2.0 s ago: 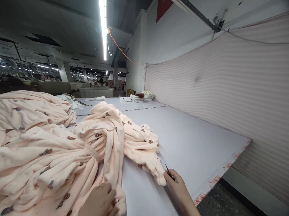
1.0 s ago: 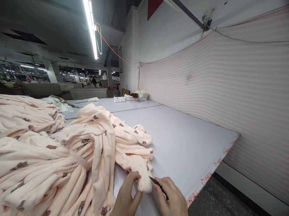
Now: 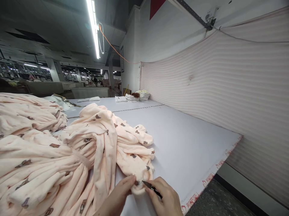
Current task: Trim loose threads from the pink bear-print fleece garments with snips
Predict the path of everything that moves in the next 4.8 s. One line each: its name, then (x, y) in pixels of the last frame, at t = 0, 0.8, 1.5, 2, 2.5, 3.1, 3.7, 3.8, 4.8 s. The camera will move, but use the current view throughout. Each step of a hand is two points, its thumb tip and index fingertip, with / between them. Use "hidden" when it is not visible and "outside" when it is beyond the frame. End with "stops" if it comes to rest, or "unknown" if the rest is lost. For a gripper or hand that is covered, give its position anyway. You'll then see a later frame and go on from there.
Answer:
black thread snips: (153, 188) (148, 162) (140, 178) (135, 183) (130, 180) (138, 173) (132, 178) (135, 177) (146, 177)
pink bear-print fleece garments: (129, 159) (124, 161) (122, 165) (120, 167) (119, 167) (121, 167) (119, 167) (119, 167) (120, 165)
left hand: (135, 176)/(140, 180) (130, 189)/(133, 177) (120, 181)/(120, 176) (119, 181)/(120, 182) (116, 186)/(120, 190) (122, 180)/(124, 181) (124, 176)/(124, 181) (123, 177)/(124, 181) (133, 179)/(135, 178)
right hand: (150, 188)/(147, 184) (144, 161)/(141, 162) (133, 176)/(132, 171) (136, 185)/(131, 181) (132, 182)/(129, 179) (137, 176)/(136, 174) (131, 178)/(128, 174) (132, 176)/(129, 175) (140, 179)/(138, 172)

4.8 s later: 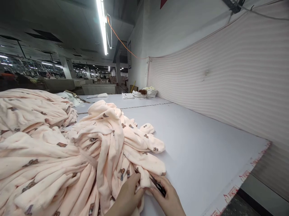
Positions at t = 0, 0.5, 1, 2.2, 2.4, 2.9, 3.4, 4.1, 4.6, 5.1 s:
black thread snips: (158, 186) (157, 184) (155, 183) (151, 185) (160, 182) (166, 172) (163, 170) (159, 180) (161, 151) (175, 174)
pink bear-print fleece garments: (129, 168) (129, 169) (129, 167) (129, 168) (130, 170) (136, 158) (138, 158) (137, 159) (135, 141) (142, 152)
left hand: (143, 186)/(145, 185) (139, 187)/(142, 178) (140, 180)/(144, 177) (136, 181)/(141, 177) (137, 195)/(139, 196) (155, 183)/(152, 177) (150, 176)/(154, 174) (147, 174)/(154, 173) (151, 187)/(145, 197) unknown
right hand: (151, 187)/(149, 179) (151, 186)/(150, 178) (149, 182)/(148, 179) (146, 183)/(144, 182) (157, 180)/(155, 175) (162, 170)/(160, 174) (161, 169)/(162, 173) (157, 180)/(153, 176) (162, 155)/(160, 149) (170, 168)/(166, 173)

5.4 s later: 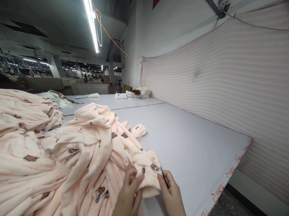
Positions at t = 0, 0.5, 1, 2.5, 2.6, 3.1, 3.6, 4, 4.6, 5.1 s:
black thread snips: (165, 178) (155, 186) (151, 188) (154, 188) (155, 188) (171, 174) (162, 183) (160, 179) (156, 195) (159, 201)
pink bear-print fleece garments: (133, 157) (129, 159) (127, 161) (125, 161) (126, 161) (125, 160) (126, 171) (126, 175) (122, 176) (123, 176)
left hand: (142, 186)/(144, 180) (137, 179)/(145, 176) (136, 183)/(146, 179) (140, 182)/(143, 178) (138, 181)/(142, 177) (124, 174)/(121, 185) (142, 203)/(145, 185) (136, 189)/(136, 192) (137, 205)/(140, 187) (134, 195)/(138, 189)
right hand: (159, 174)/(157, 175) (150, 186)/(149, 180) (150, 190)/(145, 186) (151, 188)/(147, 181) (150, 186)/(147, 179) (162, 172)/(163, 171) (157, 181)/(154, 174) (155, 178)/(156, 183) (149, 190)/(146, 196) (152, 194)/(152, 189)

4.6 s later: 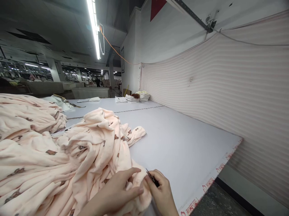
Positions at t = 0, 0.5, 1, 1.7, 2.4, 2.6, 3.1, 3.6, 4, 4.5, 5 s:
black thread snips: (153, 179) (155, 184) (152, 177) (153, 179) (152, 189) (158, 182) (150, 189) (150, 189) (149, 189) (150, 189) outside
pink bear-print fleece garments: (126, 165) (126, 166) (123, 166) (119, 163) (124, 165) (125, 168) (124, 169) (124, 169) (123, 170) stops
left hand: (138, 185)/(140, 174) (135, 179)/(139, 176) (132, 190)/(138, 182) (134, 193)/(137, 171) (139, 176)/(141, 178) (140, 179)/(143, 178) (134, 181)/(143, 177) (133, 180)/(142, 178) (133, 182)/(141, 179) (132, 185)/(142, 180) (126, 191)/(123, 192)
right hand: (147, 175)/(145, 181) (150, 178)/(150, 177) (147, 173)/(146, 182) (148, 175)/(148, 182) (147, 186)/(149, 184) (153, 178)/(154, 181) (146, 188)/(143, 181) (147, 188)/(143, 180) (145, 188)/(142, 181) (145, 187)/(141, 184) (140, 211)/outside

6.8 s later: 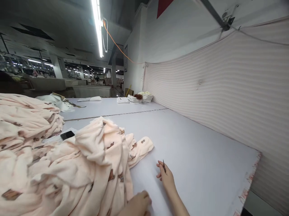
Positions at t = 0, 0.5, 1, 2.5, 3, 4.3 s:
black thread snips: (164, 167) (150, 149) (163, 139) (172, 152) (171, 156) (165, 181)
pink bear-print fleece garments: (115, 168) (129, 153) (145, 154) (147, 156) (147, 158) (138, 167)
right hand: (161, 166)/(158, 163) (152, 150)/(150, 150) (160, 140)/(159, 144) (170, 151)/(169, 155) (171, 156)/(172, 157) (169, 184)/(163, 181)

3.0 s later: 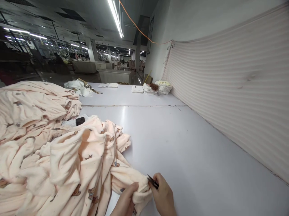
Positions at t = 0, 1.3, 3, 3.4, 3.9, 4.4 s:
black thread snips: (153, 182) (142, 199) (141, 189) (140, 187) (136, 187) (109, 157)
pink bear-print fleece garments: (122, 177) (119, 174) (115, 176) (115, 176) (109, 179) (87, 152)
left hand: (140, 182)/(147, 183) outside (126, 191)/(129, 186) (126, 196)/(129, 193) (120, 207)/(123, 200) (90, 166)/(91, 153)
right hand: (153, 182)/(153, 184) (145, 205)/(140, 197) (139, 190)/(134, 188) (137, 192)/(135, 191) (129, 187)/(128, 185) (102, 156)/(101, 150)

